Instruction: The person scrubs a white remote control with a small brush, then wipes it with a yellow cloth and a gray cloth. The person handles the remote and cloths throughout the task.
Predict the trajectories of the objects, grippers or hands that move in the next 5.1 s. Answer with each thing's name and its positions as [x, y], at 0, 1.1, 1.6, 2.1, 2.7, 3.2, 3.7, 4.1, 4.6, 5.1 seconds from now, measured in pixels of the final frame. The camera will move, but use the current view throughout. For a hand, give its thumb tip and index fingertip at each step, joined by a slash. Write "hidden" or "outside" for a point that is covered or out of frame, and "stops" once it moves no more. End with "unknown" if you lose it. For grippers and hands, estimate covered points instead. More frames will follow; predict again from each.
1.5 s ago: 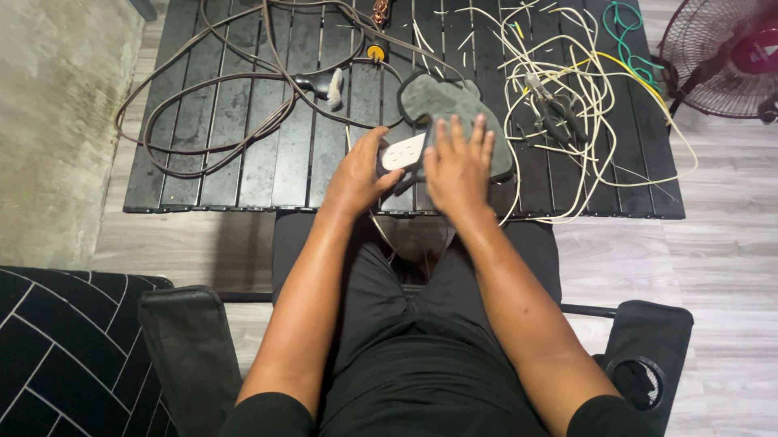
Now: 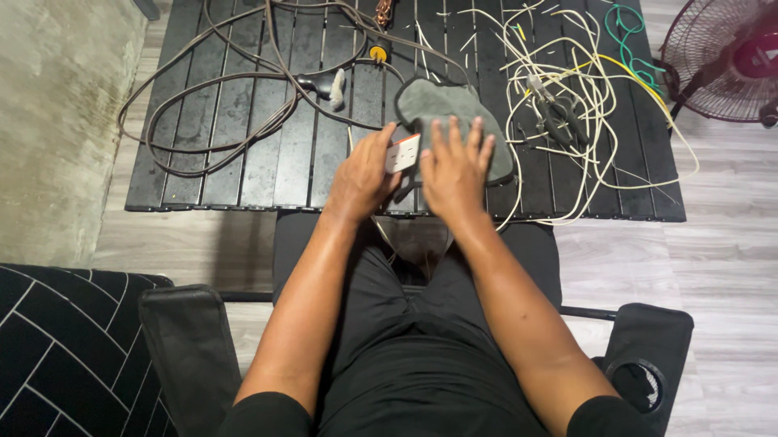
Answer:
white and orange remote-like power strip: [405, 153] [394, 156] [409, 156] [411, 151] [402, 151] [407, 150] [391, 153] [389, 155] [399, 148] [403, 149]
two-sided gray and yellow cloth: [453, 121] [436, 126] [453, 119] [449, 118] [442, 121] [445, 120] [434, 127] [435, 126] [443, 118] [441, 118]
left hand: [398, 170]/[389, 122] [385, 170]/[397, 133] [408, 176]/[395, 149] [408, 169]/[400, 147] [402, 158]/[390, 148] [393, 148]/[389, 140] [390, 165]/[394, 139] [394, 162]/[393, 149] [387, 170]/[386, 124] [378, 157]/[391, 136]
right hand: [425, 151]/[434, 121] [409, 163]/[412, 133] [426, 151]/[436, 118] [430, 147]/[433, 121] [425, 149]/[428, 119] [430, 145]/[440, 113] [407, 164]/[410, 137] [412, 158]/[412, 132] [421, 145]/[425, 119] [424, 146]/[429, 120]

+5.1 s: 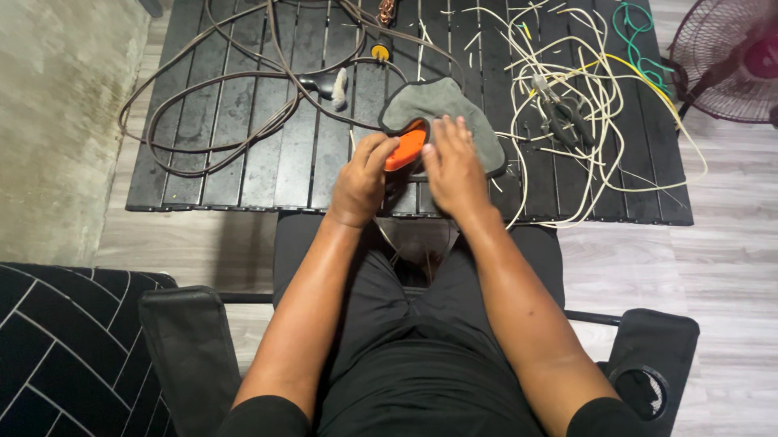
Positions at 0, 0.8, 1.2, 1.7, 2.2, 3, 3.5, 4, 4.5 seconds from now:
white and orange remote-like power strip: [407, 149] [409, 150] [406, 152] [393, 170] [401, 164] [409, 144] [420, 154] [414, 162] [403, 174]
two-sided gray and yellow cloth: [445, 119] [443, 117] [443, 117] [432, 127] [436, 121] [454, 110] [449, 85] [434, 102] [412, 100]
left hand: [382, 158]/[395, 137] [399, 169]/[396, 169] [395, 171]/[398, 170] [388, 167]/[394, 153] [389, 168]/[403, 149] [386, 163]/[385, 133] [398, 179]/[406, 138] [420, 182]/[409, 142] [417, 182]/[401, 162]
right hand: [427, 147]/[433, 121] [422, 147]/[423, 121] [419, 148]/[417, 124] [406, 173]/[400, 146] [419, 155]/[417, 134] [474, 127]/[474, 119] [463, 119]/[447, 117] [449, 117]/[441, 123] [426, 116]/[417, 112]

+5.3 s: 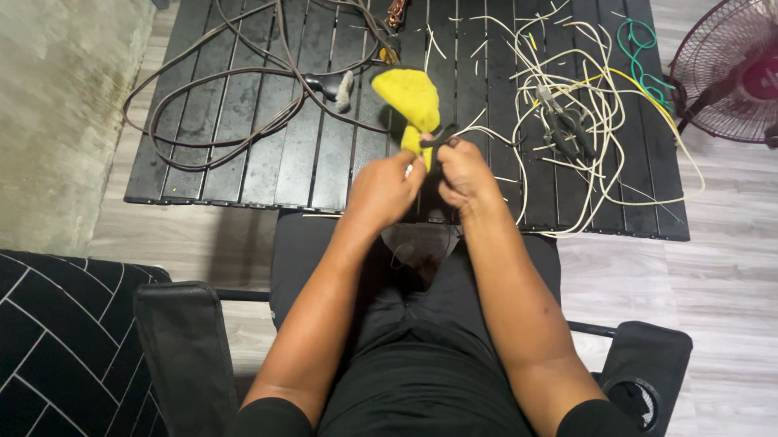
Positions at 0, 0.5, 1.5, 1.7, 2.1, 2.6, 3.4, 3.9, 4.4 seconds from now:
white and orange remote-like power strip: [408, 171] hidden hidden hidden [357, 226] [417, 202] [457, 158] [446, 169] [442, 172]
two-sided gray and yellow cloth: [413, 107] [417, 107] [428, 102] [428, 98] [435, 97] [439, 117] [411, 102] stops
left hand: [422, 161]/[415, 166] [424, 160]/[419, 166] [440, 169]/[433, 176] [430, 157]/[424, 164] [444, 181]/[435, 177] [421, 131]/[404, 124] [404, 126]/[376, 106] [415, 174]/[417, 130] [405, 163]/[393, 121]
right hand: [428, 137]/[420, 137] [427, 136]/[419, 136] [438, 124]/[431, 124] [436, 126]/[430, 125] [447, 114]/[440, 114] [451, 120]/[431, 126] [454, 139]/[475, 119] [424, 163]/[445, 128] [416, 167]/[437, 133]

